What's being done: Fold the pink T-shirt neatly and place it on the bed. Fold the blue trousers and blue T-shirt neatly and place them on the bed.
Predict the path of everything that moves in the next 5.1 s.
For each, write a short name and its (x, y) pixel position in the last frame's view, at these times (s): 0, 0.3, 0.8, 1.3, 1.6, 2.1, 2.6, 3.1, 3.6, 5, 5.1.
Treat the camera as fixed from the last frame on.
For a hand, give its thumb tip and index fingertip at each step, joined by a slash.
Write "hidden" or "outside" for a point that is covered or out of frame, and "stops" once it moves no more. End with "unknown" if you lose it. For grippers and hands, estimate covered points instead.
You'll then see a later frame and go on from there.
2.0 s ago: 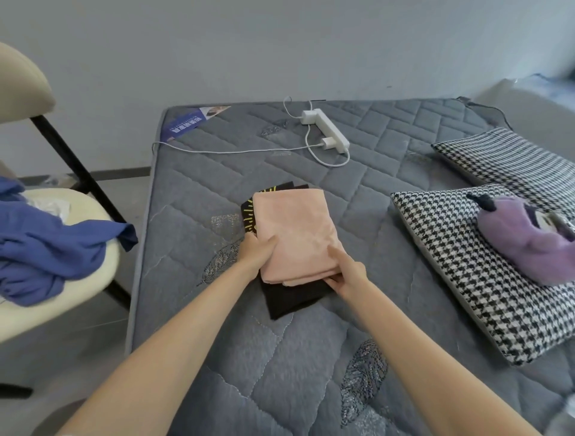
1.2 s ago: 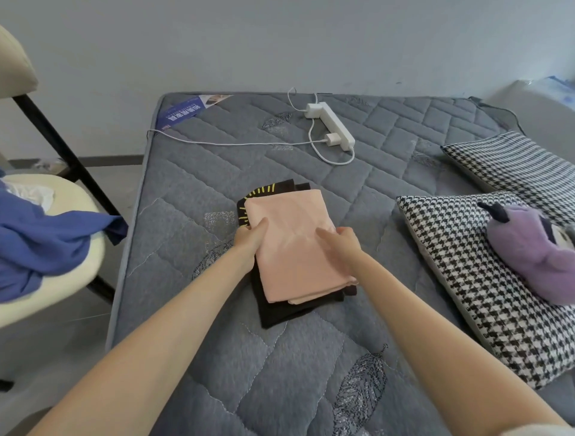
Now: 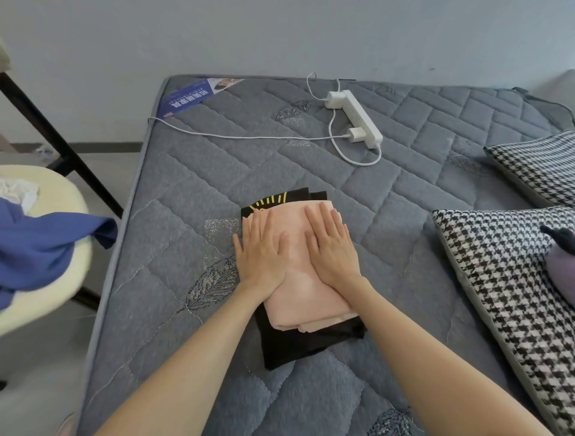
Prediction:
blue trousers: (40, 245) (40, 245) (40, 245) (40, 245) (40, 245) (40, 245) (40, 245) outside outside hidden hidden
left hand: (281, 232)/(263, 208) (298, 249)/(273, 223) (295, 271)/(280, 237) (242, 267)/(247, 247) (95, 271)/(105, 240) outside outside outside unknown
right hand: (311, 231)/(311, 206) (319, 248)/(318, 221) (324, 265)/(322, 238) (301, 244)/(295, 217) (203, 229)/(192, 200) outside outside outside unknown

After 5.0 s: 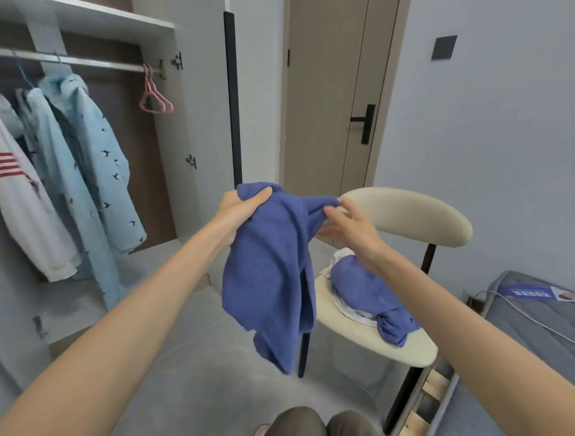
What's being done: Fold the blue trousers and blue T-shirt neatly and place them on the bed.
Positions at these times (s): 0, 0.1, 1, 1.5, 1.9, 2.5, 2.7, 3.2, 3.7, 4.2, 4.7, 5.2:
blue trousers: (271, 270) (277, 270) (308, 267) (301, 316) (295, 300) (299, 303) (296, 304) (282, 302) (262, 282) (259, 286) (263, 284) (286, 292)
left hand: (271, 186)/(265, 193) (267, 192)/(260, 204) (305, 228)/(299, 218) (290, 186)/(296, 194) (302, 173)/(312, 179) (268, 222)/(259, 190) (261, 199)/(256, 200) (247, 172)/(247, 194) (200, 172)/(201, 192) (223, 186)/(216, 196) (238, 165)/(250, 177) (272, 180)/(274, 169)
right hand: (325, 208)/(321, 208) (337, 190)/(333, 192) (323, 156)/(319, 156) (320, 195)/(313, 204) (315, 245)/(319, 248) (305, 206)/(313, 218) (302, 214)/(310, 221) (325, 250)/(338, 250) (328, 165)/(325, 178) (305, 180)/(306, 185) (322, 161)/(311, 159) (283, 166)/(283, 171)

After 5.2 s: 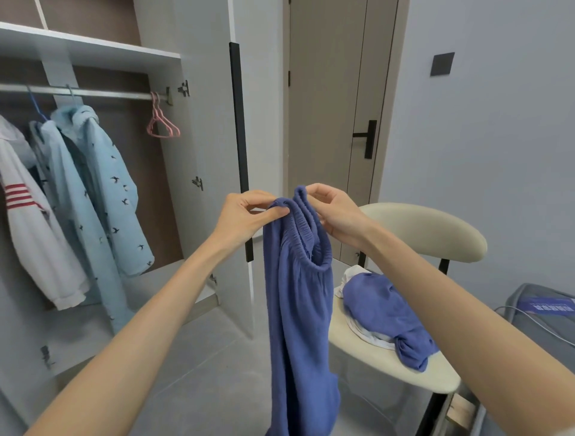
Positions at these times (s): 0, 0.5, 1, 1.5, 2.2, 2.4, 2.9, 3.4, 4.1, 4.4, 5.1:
blue trousers: (301, 319) (294, 324) (277, 324) (263, 323) (264, 322) (260, 311) (237, 306) (243, 292) (308, 297) (305, 300) (367, 297)
left hand: (286, 209)/(288, 198) (286, 209)/(283, 205) (264, 200)/(259, 203) (245, 203)/(243, 205) (226, 199)/(216, 198) (219, 190)/(210, 190) (193, 202)/(184, 204) (215, 194)/(208, 197) (260, 204)/(257, 206) (267, 203)/(264, 203) (406, 176)/(403, 181)
right hand: (297, 194)/(297, 199) (287, 209)/(293, 211) (292, 244)/(279, 222) (283, 261)/(296, 254) (293, 198)/(298, 192) (299, 194)/(291, 189) (272, 210)/(263, 203) (281, 202)/(276, 195) (333, 197)/(324, 192) (343, 195)/(331, 192) (448, 184)/(446, 170)

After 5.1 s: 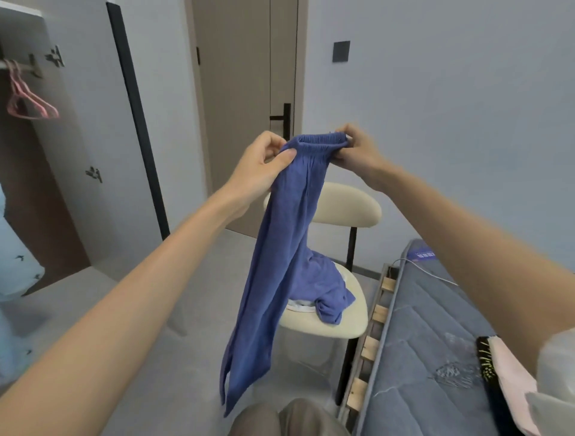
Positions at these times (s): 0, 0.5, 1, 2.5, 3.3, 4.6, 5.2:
blue trousers: (274, 265) (461, 309) outside (484, 430) (489, 431) outside (437, 407)
left hand: (292, 148)/(290, 153) (533, 209)/(528, 211) outside outside/(462, 429) outside/(510, 433) outside/(500, 426) (400, 380)/(403, 389)
right hand: (336, 157)/(332, 144) (533, 218)/(531, 201) outside outside/(566, 402) outside outside (418, 362)/(418, 346)

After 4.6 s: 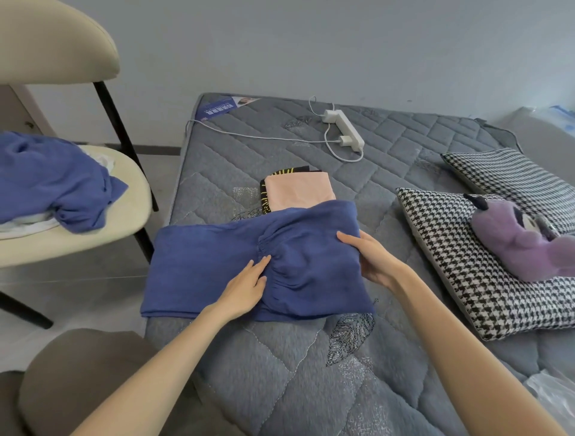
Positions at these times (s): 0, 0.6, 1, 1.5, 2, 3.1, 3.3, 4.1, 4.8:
blue trousers: (261, 265) (211, 267) (207, 268) (205, 266) (261, 261) (233, 280) (231, 280) (301, 197) (293, 206)
left hand: (265, 274)/(268, 252) (168, 262)/(182, 265) (169, 291)/(150, 264) (166, 298)/(178, 262) (227, 289)/(239, 260) (216, 261)/(199, 266) (214, 256)/(213, 264) (275, 175)/(269, 179) (296, 218)/(286, 197)
right hand: (334, 233)/(329, 227) (182, 235)/(185, 217) (246, 253)/(261, 244) (226, 244)/(232, 242) (284, 211)/(281, 206) (252, 257)/(269, 254) (243, 255)/(252, 257) (321, 181)/(335, 167) (309, 211)/(312, 193)

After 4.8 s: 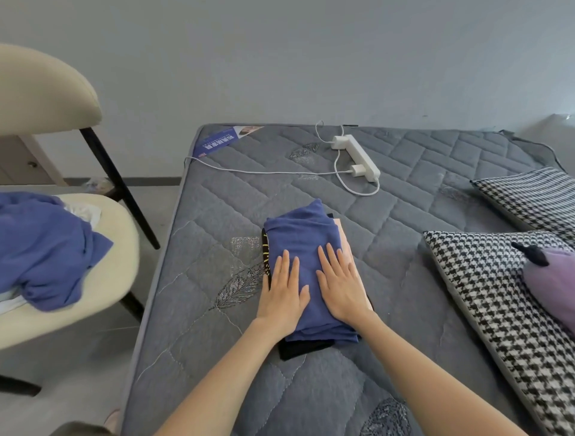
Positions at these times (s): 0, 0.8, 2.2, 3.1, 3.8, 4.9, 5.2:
blue T-shirt: (45, 247) (45, 247) (45, 247) outside outside outside outside
left hand: (304, 283)/(292, 255) (281, 282)/(282, 263) outside outside outside unknown
right hand: (320, 271)/(322, 247) (327, 269)/(322, 259) (27, 312)/(41, 291) outside outside unknown

